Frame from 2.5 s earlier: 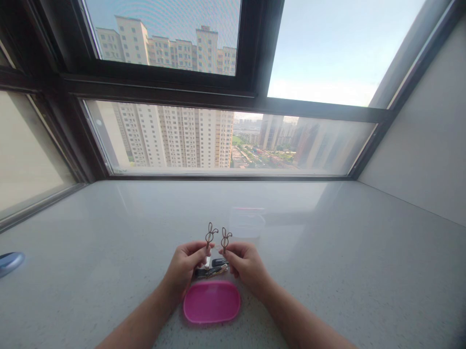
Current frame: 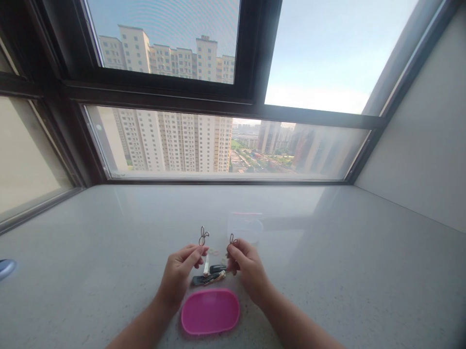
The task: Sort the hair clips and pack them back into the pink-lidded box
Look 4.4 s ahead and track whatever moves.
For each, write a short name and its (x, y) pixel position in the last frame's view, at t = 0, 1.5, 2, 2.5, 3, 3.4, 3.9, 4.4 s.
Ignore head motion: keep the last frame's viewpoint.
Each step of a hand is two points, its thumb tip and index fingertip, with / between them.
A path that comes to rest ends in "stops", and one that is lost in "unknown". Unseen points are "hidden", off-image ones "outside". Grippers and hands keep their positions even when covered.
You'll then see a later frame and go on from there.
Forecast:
gold wire bunny hair clip: (202, 240) (202, 246) (207, 250) stops
left hand: (204, 250)/(210, 252) (207, 253)/(201, 230) (212, 258)/(205, 233) (213, 261)/(206, 233) (213, 261)/(205, 231) (213, 261)/(205, 231) (213, 260)/(210, 249) (212, 259)/(208, 248)
right hand: (229, 246)/(229, 254) (220, 261)/(228, 233) (219, 265)/(225, 233) (220, 265)/(224, 232) (220, 262)/(219, 252) (222, 262)/(217, 257) (223, 259)/(218, 256) (222, 261)/(221, 258)

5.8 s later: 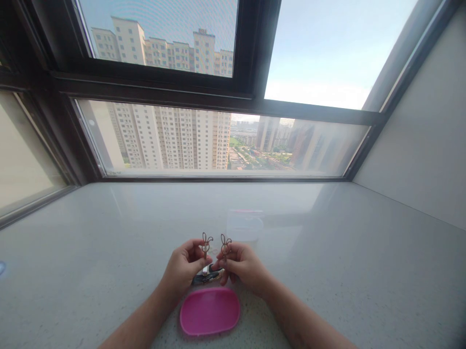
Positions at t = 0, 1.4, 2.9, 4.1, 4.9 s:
left hand: (211, 257)/(207, 246) (211, 257)/(207, 244) (209, 251)/(200, 226) (211, 257)/(203, 233) (212, 258)/(204, 234)
right hand: (219, 262)/(220, 258) (219, 263)/(220, 260) (220, 261)/(222, 243) (223, 260)/(223, 253) (225, 266)/(222, 250)

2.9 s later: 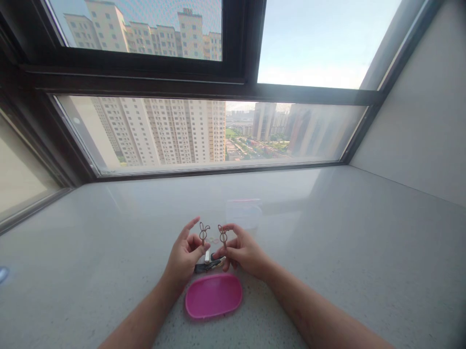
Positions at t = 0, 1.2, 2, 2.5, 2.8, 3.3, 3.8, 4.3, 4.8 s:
gold wire bunny hair clip: (223, 238) (220, 237) (221, 236) (219, 237) (217, 242) (227, 243) (219, 240) (217, 245) (219, 241)
right hand: (220, 250)/(222, 233) (223, 249)/(223, 242) (225, 254)/(222, 239) (225, 243)/(225, 243) (230, 244)/(218, 232) (235, 243)/(229, 240) (224, 240)/(220, 239) (224, 248)/(218, 246) (224, 249)/(221, 244)

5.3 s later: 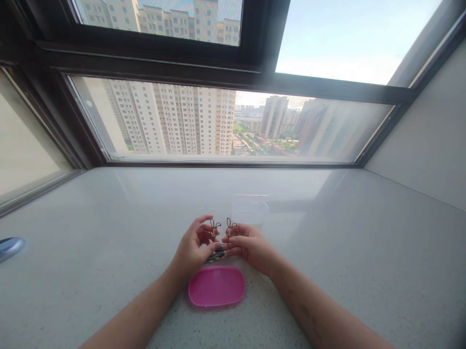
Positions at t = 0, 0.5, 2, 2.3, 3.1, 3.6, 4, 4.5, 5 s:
left hand: (220, 242)/(213, 217) (220, 243)/(216, 218) (222, 243)/(216, 219) (222, 243)/(215, 219) (220, 241)/(210, 213) (222, 245)/(217, 242) (222, 243)/(217, 245) (220, 241)/(222, 235) (217, 236)/(212, 240)
right hand: (230, 242)/(229, 234) (230, 239)/(228, 235) (230, 239)/(226, 235) (230, 239)/(227, 235) (231, 236)/(229, 233) (231, 245)/(225, 231) (228, 247)/(228, 247) (230, 236)/(230, 246) (230, 234)/(227, 241)

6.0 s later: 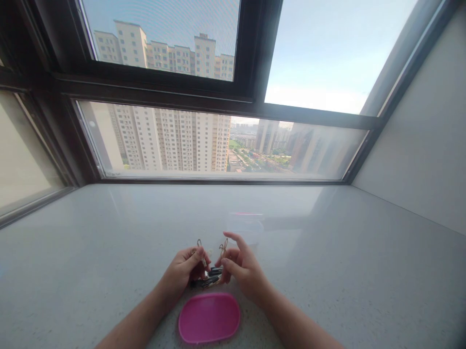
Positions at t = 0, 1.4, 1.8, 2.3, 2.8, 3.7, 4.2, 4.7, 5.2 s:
left hand: (204, 248)/(209, 262) (213, 261)/(207, 236) (212, 262)/(208, 236) (214, 265)/(211, 236) (214, 265)/(212, 236) (212, 257)/(209, 234) stops
right hand: (223, 259)/(225, 236) (218, 270)/(222, 238) (219, 267)/(224, 235) (220, 268)/(222, 237) (221, 269)/(222, 236) (221, 266)/(223, 234) (222, 261)/(218, 241) (218, 261)/(210, 254) (220, 262)/(222, 244)

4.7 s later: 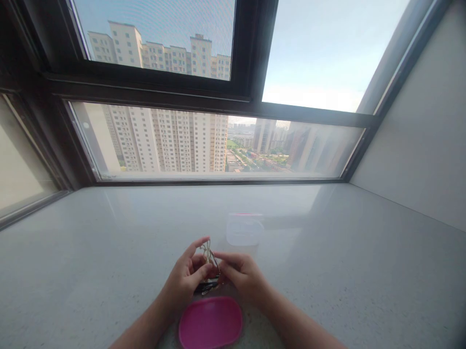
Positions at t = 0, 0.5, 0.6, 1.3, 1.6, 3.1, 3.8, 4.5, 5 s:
gold wire bunny hair clip: (208, 254) (207, 252) (206, 250) (197, 245) (198, 246) (202, 247) stops
gold wire bunny hair clip: (216, 262) (223, 255) (223, 253) (228, 250) (226, 250) (225, 254) (223, 253) (220, 258) (221, 257)
left hand: (214, 263)/(210, 239) (212, 261)/(207, 237) (211, 259)/(204, 235) (203, 250)/(204, 240) (202, 251)/(204, 242) (206, 255)/(202, 233) (207, 255)/(206, 234) stops
right hand: (218, 265)/(210, 257) (221, 265)/(223, 246) (221, 267)/(222, 252) (226, 253)/(224, 257) (223, 258)/(221, 264) (223, 263)/(228, 233) (221, 265)/(224, 234) (219, 270)/(216, 243) (221, 264)/(217, 240)

